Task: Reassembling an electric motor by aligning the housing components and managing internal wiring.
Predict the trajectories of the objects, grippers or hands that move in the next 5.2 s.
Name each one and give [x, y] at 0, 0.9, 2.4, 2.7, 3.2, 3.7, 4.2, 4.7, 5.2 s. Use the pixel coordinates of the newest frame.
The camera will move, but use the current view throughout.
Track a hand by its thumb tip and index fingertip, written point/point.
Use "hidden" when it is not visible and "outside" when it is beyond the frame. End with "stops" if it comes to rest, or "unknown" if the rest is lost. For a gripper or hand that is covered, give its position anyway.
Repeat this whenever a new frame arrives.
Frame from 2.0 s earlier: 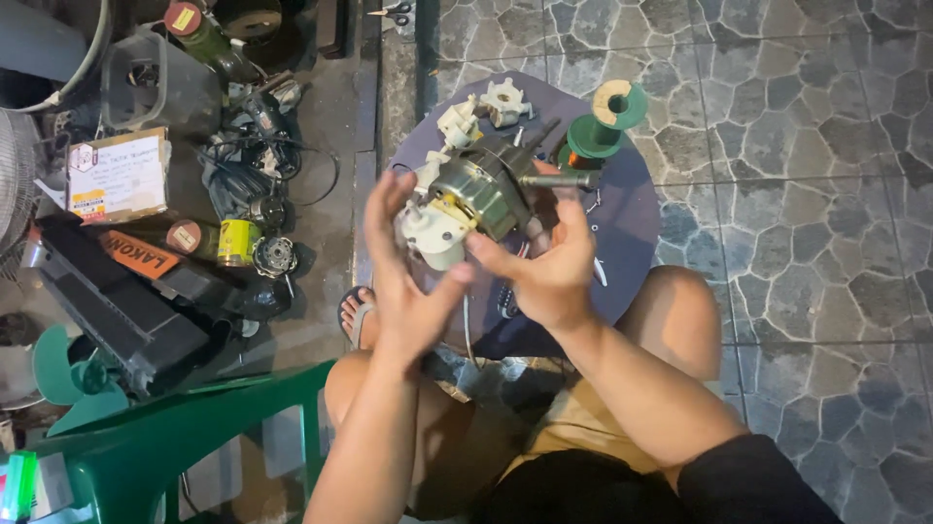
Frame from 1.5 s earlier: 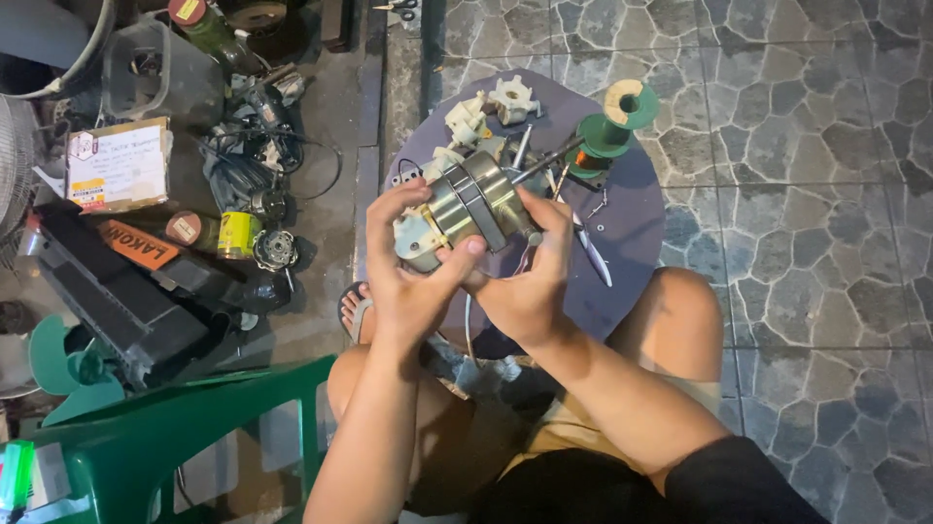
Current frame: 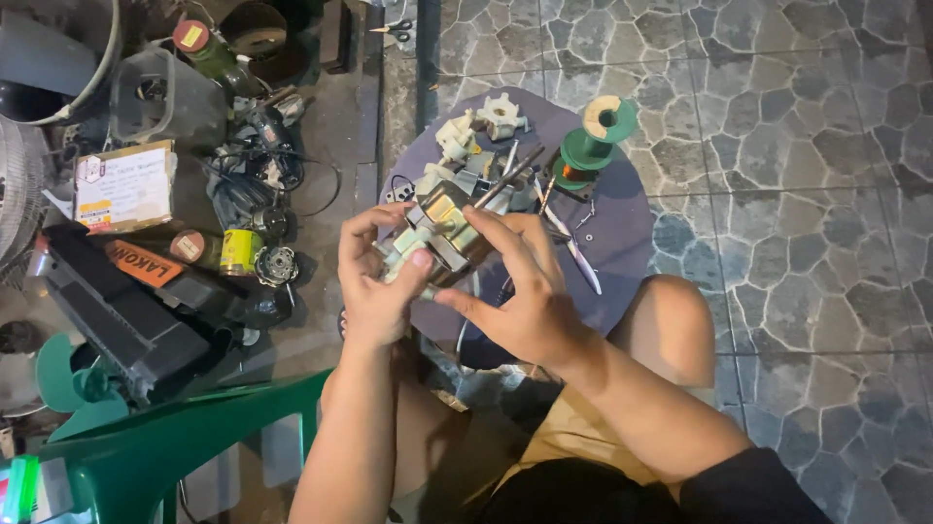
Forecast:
brass-colored fan motor with shaft: [442, 233] [449, 240] [424, 229] [419, 226] [437, 236] [461, 253] [463, 258] [467, 260] [472, 260]
left hand: [432, 249]/[395, 221] [478, 285]/[413, 236] [446, 274]/[367, 227] [440, 274]/[362, 227] [464, 282]/[395, 230] [489, 292]/[421, 239] [500, 296]/[437, 240] [497, 299]/[436, 241] [500, 304]/[441, 242]
right hand: [431, 292]/[463, 208] [453, 282]/[497, 217] [602, 236]/[592, 234] [610, 241]/[606, 233] [578, 224]/[567, 202] [492, 209]/[462, 201] [509, 222]/[481, 217] [478, 211]/[478, 209] [489, 217]/[489, 217]

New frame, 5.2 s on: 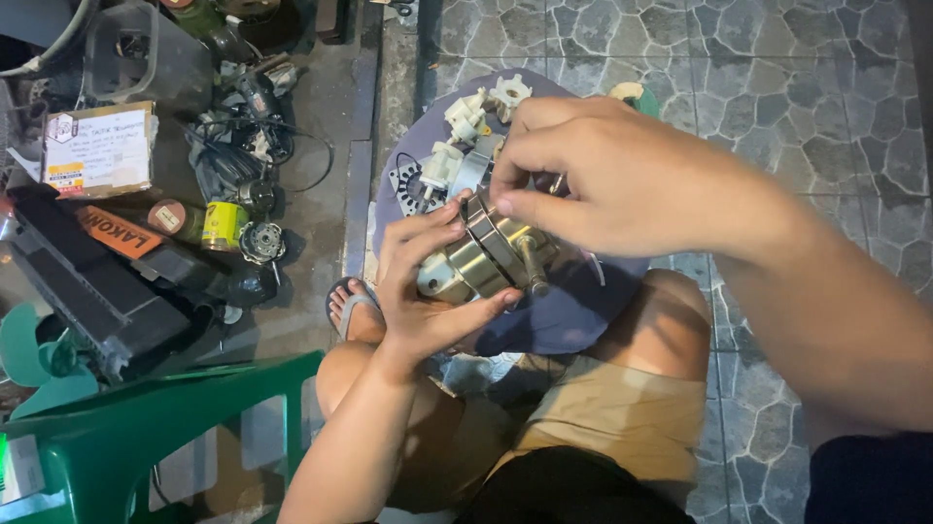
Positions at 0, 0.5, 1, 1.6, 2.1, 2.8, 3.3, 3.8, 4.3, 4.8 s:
brass-colored fan motor with shaft: [488, 247] [488, 248] [491, 251] [489, 248] [492, 250] [479, 242] [476, 237] [470, 236] [475, 249] [468, 233]
left hand: [514, 295]/[458, 228] [511, 294]/[456, 226] [514, 296]/[460, 228] [515, 293]/[458, 226] [517, 297]/[463, 227] [501, 281]/[444, 215] [495, 287]/[444, 217] [466, 258]/[457, 175] [442, 276]/[468, 197] [457, 268]/[459, 175]
right hand: [515, 203]/[512, 202] [516, 202]/[509, 196] [517, 199]/[517, 202] [512, 194]/[507, 192] [516, 203]/[515, 197] [581, 279]/[481, 172] [516, 272]/[477, 181] [496, 222]/[463, 204] [501, 224]/[454, 222] [542, 217]/[464, 212]

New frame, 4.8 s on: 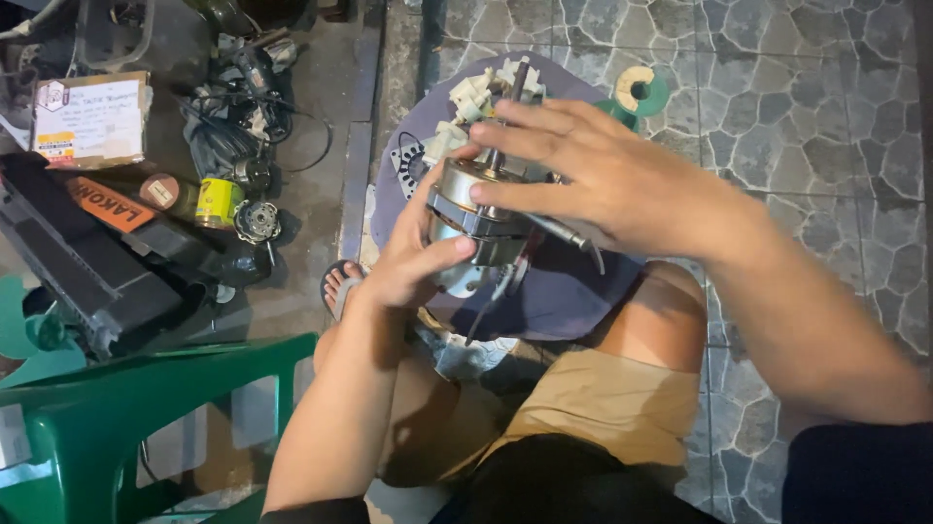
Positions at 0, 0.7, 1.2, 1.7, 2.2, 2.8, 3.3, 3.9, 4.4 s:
brass-colored fan motor with shaft: [478, 215] [461, 198] [454, 190] [458, 193] [455, 190] stops
left hand: [466, 250]/[471, 155] [494, 239]/[432, 144] [493, 227]/[412, 142] [494, 228]/[417, 147] [495, 223]/[409, 153] [493, 221]/[406, 156] [495, 223]/[409, 159] [492, 221]/[406, 149] [489, 220]/[404, 150]
right hand: [555, 203]/[478, 193] [519, 193]/[505, 181] [510, 189]/[505, 176] [512, 197]/[507, 184] [511, 199]/[513, 185] [510, 200]/[511, 185] [514, 203]/[517, 185] [506, 192]/[514, 182] [504, 199]/[503, 183]

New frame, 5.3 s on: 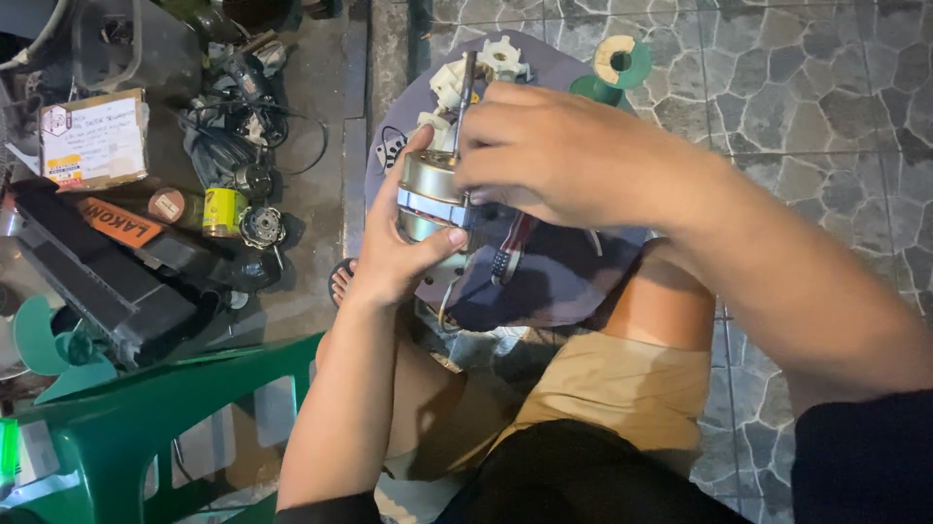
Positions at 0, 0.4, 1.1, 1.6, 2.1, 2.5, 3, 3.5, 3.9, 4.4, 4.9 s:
brass-colored fan motor with shaft: [440, 201] [442, 214] [450, 212] [451, 207] [471, 193] [497, 191] [489, 181] [472, 190] [468, 193] [458, 195] [448, 188]
left hand: [462, 240]/[429, 134] [458, 251]/[439, 141] [461, 246]/[447, 151] [463, 239]/[443, 140] [492, 240]/[452, 108] [517, 244]/[478, 105] [514, 230]/[464, 103] [503, 247]/[475, 140] [502, 243]/[461, 132] [493, 238]/[447, 137] [481, 236]/[439, 129]
right hand: [492, 195]/[463, 182] [479, 207]/[470, 193] [467, 188]/[440, 162] [464, 189]/[432, 159] [520, 191]/[491, 149] [550, 196]/[522, 153] [525, 172]/[512, 140] [513, 183]/[495, 151] [483, 186]/[475, 152] [494, 192]/[486, 164] [472, 193]/[469, 156]

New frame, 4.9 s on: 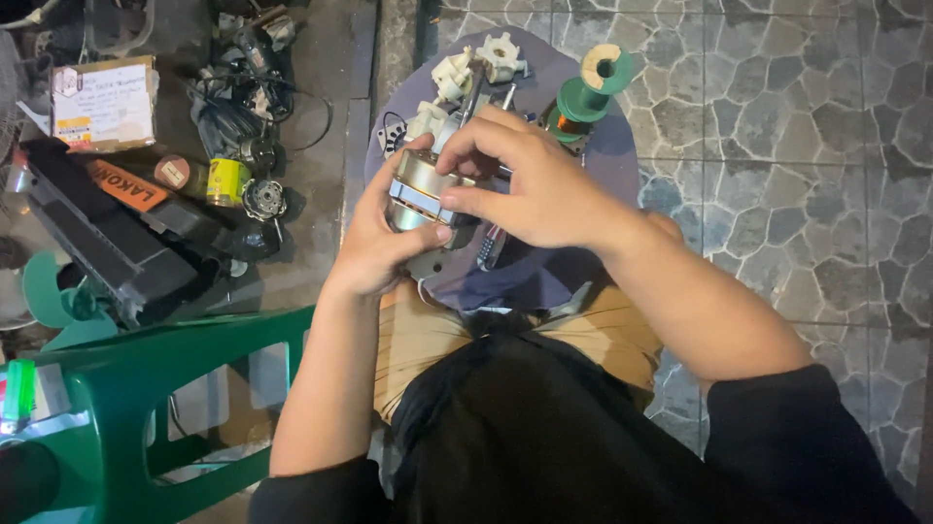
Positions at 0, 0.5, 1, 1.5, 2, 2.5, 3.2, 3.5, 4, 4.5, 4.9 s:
brass-colored fan motor with shaft: [427, 196] [412, 205] [409, 205] [406, 199] [412, 199] [418, 203] [410, 198] [412, 196] [415, 201] [405, 176] [426, 188]
left hand: [455, 239]/[424, 140] [421, 244]/[422, 152] [413, 244]/[410, 148] [417, 239]/[405, 139] [424, 238]/[410, 137] [429, 242]/[418, 147] [427, 247]/[419, 135] [427, 246]/[415, 138] [434, 249]/[414, 141] [439, 220]/[359, 126] [473, 233]/[373, 157]
right hand: [445, 204]/[443, 172] [442, 208]/[432, 180] [452, 215]/[435, 208] [448, 200]/[431, 171] [425, 193]/[419, 174] [438, 202]/[425, 170] [448, 207]/[422, 170] [455, 206]/[425, 169] [437, 203]/[418, 171] [492, 180]/[500, 152] [430, 232]/[448, 139]

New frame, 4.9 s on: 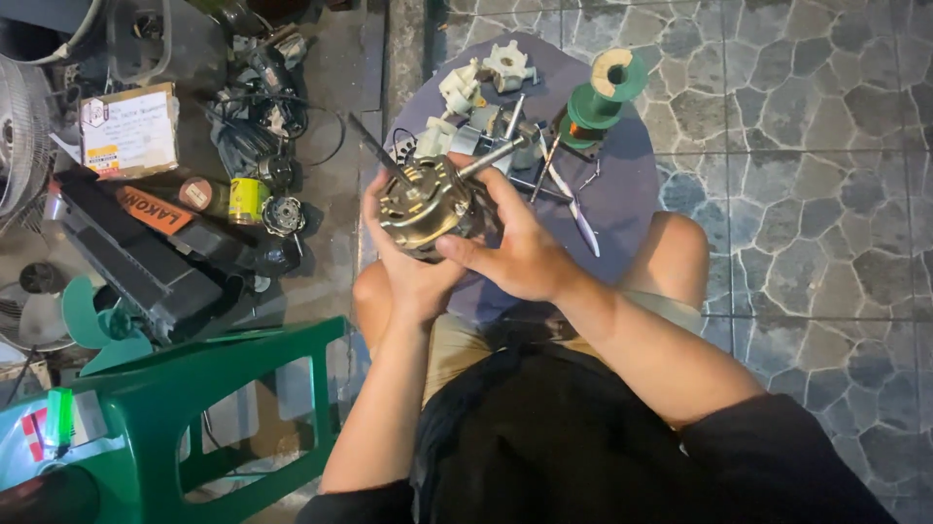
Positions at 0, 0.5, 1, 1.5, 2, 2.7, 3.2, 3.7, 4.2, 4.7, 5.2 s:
brass-colored fan motor with shaft: [430, 208] [466, 224] [449, 220] [448, 222] [445, 221] [450, 217] [443, 222] [451, 216] [458, 205] [486, 210] [453, 218]
left hand: [480, 249]/[379, 179] [471, 271]/[441, 191] [484, 257]/[432, 193] [483, 251]/[424, 188] [484, 254]/[422, 189] [449, 253]/[410, 187] [417, 220]/[402, 191] [407, 215]/[393, 190] [426, 212]/[406, 173] [448, 203]/[434, 156] [453, 226]/[401, 160]
right hand: [434, 253]/[448, 160] [465, 268]/[463, 175] [472, 226]/[453, 205] [470, 231]/[467, 200] [468, 232]/[467, 203] [473, 217]/[473, 194] [461, 224]/[463, 220] [478, 220]/[481, 190] [471, 240]/[491, 169] [459, 252]/[513, 160] [476, 287]/[489, 184]

